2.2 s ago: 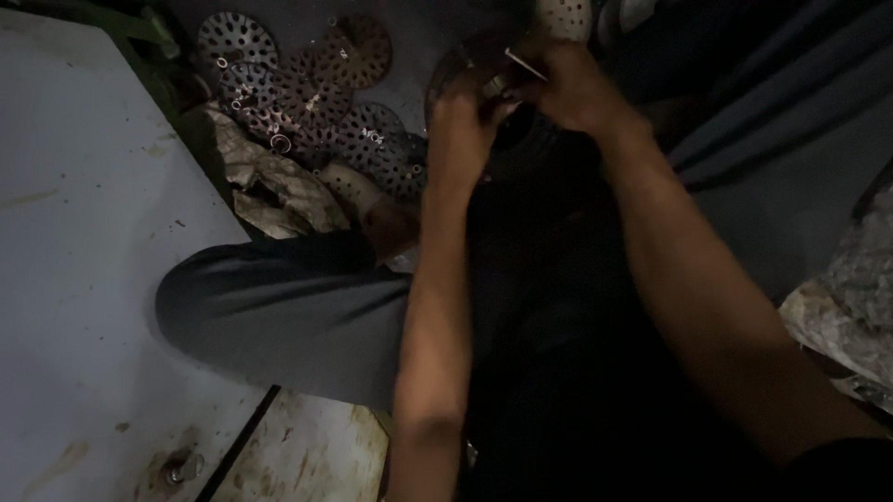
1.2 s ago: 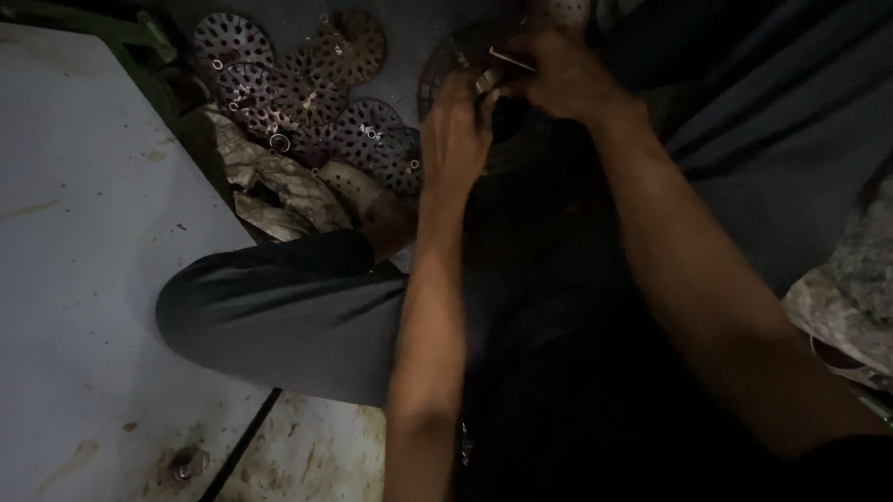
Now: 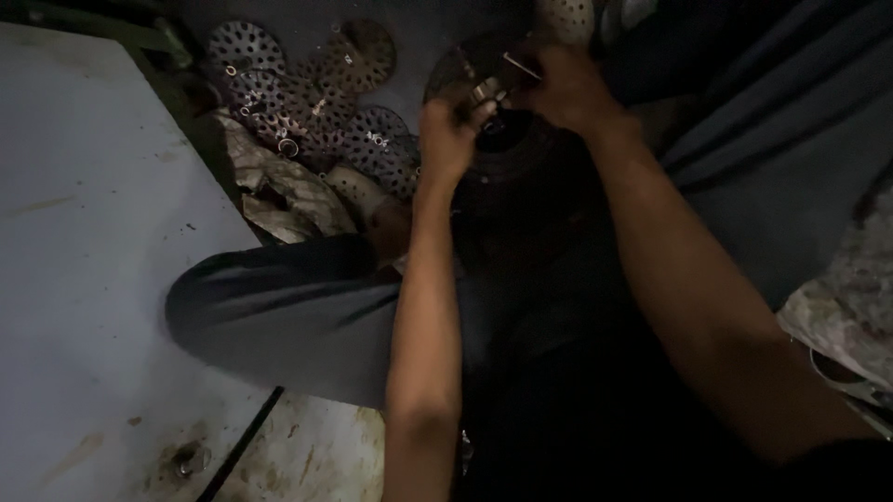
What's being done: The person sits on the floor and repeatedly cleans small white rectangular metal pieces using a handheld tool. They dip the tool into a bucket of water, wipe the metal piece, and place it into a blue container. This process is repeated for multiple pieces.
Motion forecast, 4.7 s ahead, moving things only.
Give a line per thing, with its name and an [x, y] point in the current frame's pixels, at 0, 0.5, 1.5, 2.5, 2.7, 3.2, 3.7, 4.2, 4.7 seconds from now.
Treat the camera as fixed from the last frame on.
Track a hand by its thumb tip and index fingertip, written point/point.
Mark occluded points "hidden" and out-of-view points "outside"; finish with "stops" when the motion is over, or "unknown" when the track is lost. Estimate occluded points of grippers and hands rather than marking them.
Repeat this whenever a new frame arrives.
thin pen-like hand tool: [523, 66] [526, 52] [528, 65] [534, 54] outside outside outside outside outside
left hand: [493, 104]/[483, 86] [477, 103]/[473, 95] [500, 114]/[484, 85] [492, 120]/[476, 76] [460, 115]/[434, 81] [433, 127]/[408, 122] [445, 134]/[414, 117] [457, 141]/[427, 138] [430, 118]/[419, 102]
right hand: [507, 98]/[511, 55] [503, 98]/[517, 40] [511, 112]/[519, 67] [512, 103]/[515, 35] outside outside outside outside outside

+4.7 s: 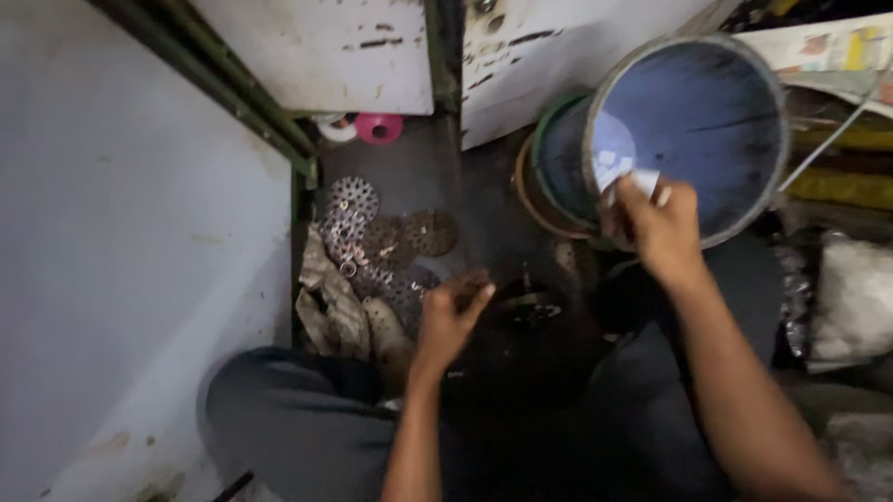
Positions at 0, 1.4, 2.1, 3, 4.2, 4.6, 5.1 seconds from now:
thin pen-like hand tool: [664, 197] [729, 149] [700, 154] [551, 284] hidden [542, 271] [598, 238]
small white rectangular piece: [643, 183] [707, 127] [678, 124] [505, 279] [506, 283] [516, 294] [510, 295]
left hand: [491, 290]/[483, 275] [502, 294]/[501, 279] [503, 292]/[501, 276] [500, 287]/[500, 273] [507, 292]/[502, 273] [514, 297]/[512, 281] [513, 298]/[511, 281]
right hand: [621, 179]/[613, 208] [704, 122]/[670, 122] [678, 133]/[679, 115] [530, 288]/[523, 261] [514, 295]/[514, 274] [519, 283]/[521, 273] [595, 233]/[602, 231]

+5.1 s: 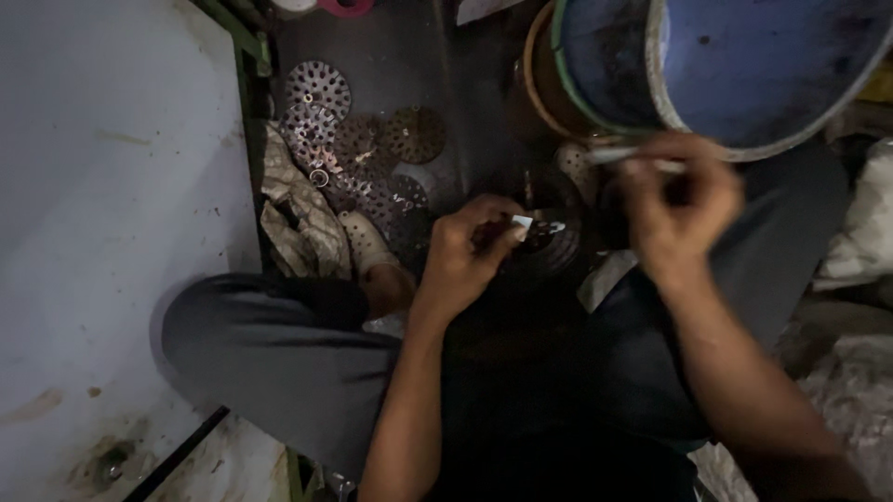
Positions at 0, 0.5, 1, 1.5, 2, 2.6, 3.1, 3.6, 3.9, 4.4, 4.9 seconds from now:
thin pen-like hand tool: [639, 159] [700, 159] [618, 182] [552, 201] [574, 192] hidden hidden [678, 23] [734, 24] [619, 221] [585, 175]
small white rectangular piece: [520, 226] [520, 215] [518, 214] [516, 214] [521, 210] [511, 207] [501, 206] [497, 212] [494, 210] [504, 208] [497, 203]
small white rectangular piece: hidden hidden hidden hidden hidden hidden hidden [651, 51] outside [560, 196] [532, 197]
left hand: [524, 230]/[522, 209] [512, 224]/[511, 204] [514, 222]/[513, 205] [511, 221]/[510, 207] [512, 217]/[516, 196] [499, 208]/[503, 191] [488, 208]/[490, 193] [487, 214]/[488, 196] [486, 213]/[488, 194] [496, 212]/[494, 192] [491, 209]/[487, 188]
right hand: [637, 153]/[645, 150] [655, 169]/[685, 150] [534, 210]/[528, 191] [530, 225]/[527, 201] [532, 212]/[528, 193] [712, 44]/[725, 27] [637, 137]/[626, 122] [656, 36]/[659, 40] [693, 4]/outside [573, 199]/[571, 175] [538, 200]/[540, 181]

